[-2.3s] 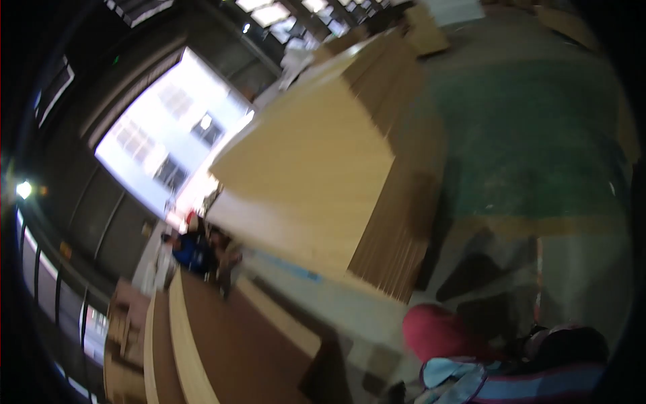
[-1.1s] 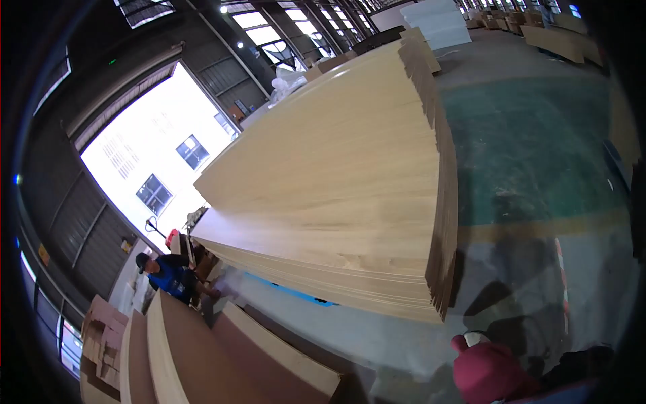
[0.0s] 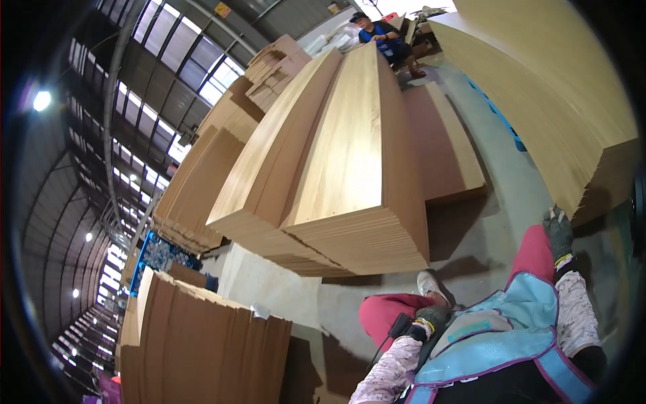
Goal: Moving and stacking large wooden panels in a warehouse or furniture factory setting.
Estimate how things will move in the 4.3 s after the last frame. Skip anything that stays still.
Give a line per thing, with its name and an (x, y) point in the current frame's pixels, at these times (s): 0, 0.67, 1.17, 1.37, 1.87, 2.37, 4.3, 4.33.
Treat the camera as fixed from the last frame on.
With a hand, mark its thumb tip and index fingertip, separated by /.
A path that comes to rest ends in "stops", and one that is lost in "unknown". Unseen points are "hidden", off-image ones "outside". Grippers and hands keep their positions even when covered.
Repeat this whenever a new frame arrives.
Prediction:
light wood-grain panel: (350, 126) (350, 126) (350, 126) (352, 141) (376, 142) (368, 140) (367, 128) (367, 128)
small white marking stick: (560, 215) (424, 217) (388, 205) (399, 202) (476, 185) (469, 187) (449, 195) (449, 196)
left hand: (446, 319)/(446, 316) (432, 309)/(433, 296) (400, 298)/(401, 288) (400, 294)/(401, 285) (354, 277)/(358, 271) (311, 242)/(307, 238) (306, 226)/(302, 221) (306, 226)/(301, 221)
right hand: (548, 213)/(547, 210) (408, 222)/(399, 212) (373, 210)/(371, 209) (386, 208)/(383, 208) (463, 191)/(459, 190) (456, 193)/(452, 190) (440, 204)/(432, 194) (440, 206)/(431, 196)

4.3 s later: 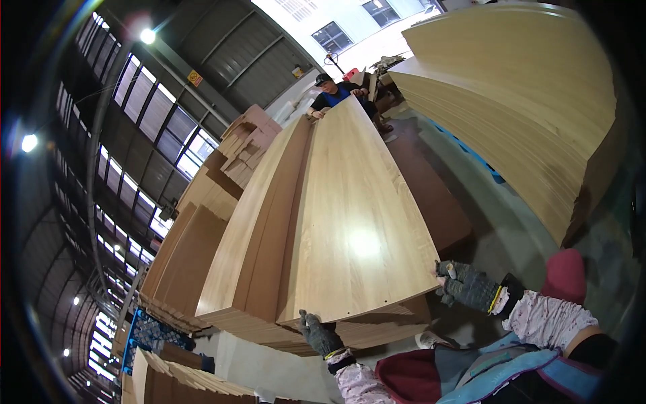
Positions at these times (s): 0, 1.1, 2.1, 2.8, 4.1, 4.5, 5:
light wood-grain panel: (353, 202) (352, 207) (355, 213) (356, 211) (353, 189) (300, 181) (307, 219)
small white marking stick: (451, 271) (544, 226) (546, 219) (479, 253) (433, 179) (290, 222) (391, 264)
left hand: (309, 317)/(303, 311) (304, 322)/(298, 317) (308, 319)/(304, 314) (310, 316)/(302, 316) (362, 287)/(355, 261) (325, 262)/(311, 258) (292, 311)/(285, 313)
right hand: (444, 283)/(433, 274) (537, 231)/(539, 232) (539, 224)/(539, 226) (468, 259)/(460, 258) (417, 208)/(414, 190) (305, 234)/(295, 215) (384, 274)/(377, 277)

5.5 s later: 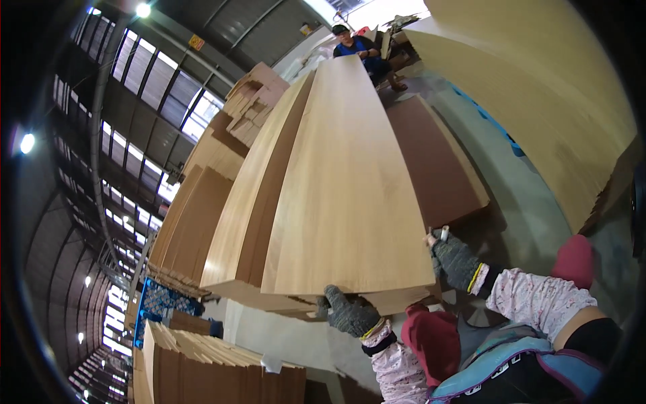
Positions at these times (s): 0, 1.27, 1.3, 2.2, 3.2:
light wood-grain panel: (346, 177) (333, 219) (332, 222) (460, 157) (553, 96)
small white marking stick: (444, 234) (461, 223) (464, 222) (487, 213) hidden
left hand: (330, 291)/(325, 291) (309, 306)/(310, 302) (311, 306)/(311, 302) (330, 289)/(323, 284) (534, 190)/(525, 183)
right hand: (430, 240)/(426, 246) (444, 238)/(439, 237) (450, 236)/(444, 233) (476, 228)/(462, 223) (617, 138)/(614, 132)

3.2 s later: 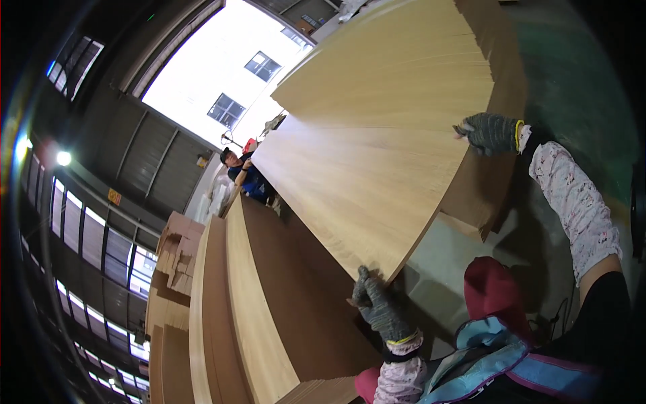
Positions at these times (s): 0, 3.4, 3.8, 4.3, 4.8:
light wood-grain panel: (358, 182) (238, 285) stops
light wood-grain panel: (252, 298) (252, 298) (268, 317) (275, 291) (277, 294)
small white marking stick: hidden (292, 356) (297, 387) (313, 349) (336, 322)
left hand: (377, 279)/(369, 275) outside outside outside (254, 383)/(249, 380)
right hand: (464, 136)/(459, 132) (224, 379)/(200, 361) (296, 385)/(286, 380) (312, 346)/(298, 343) (327, 336)/(324, 329)

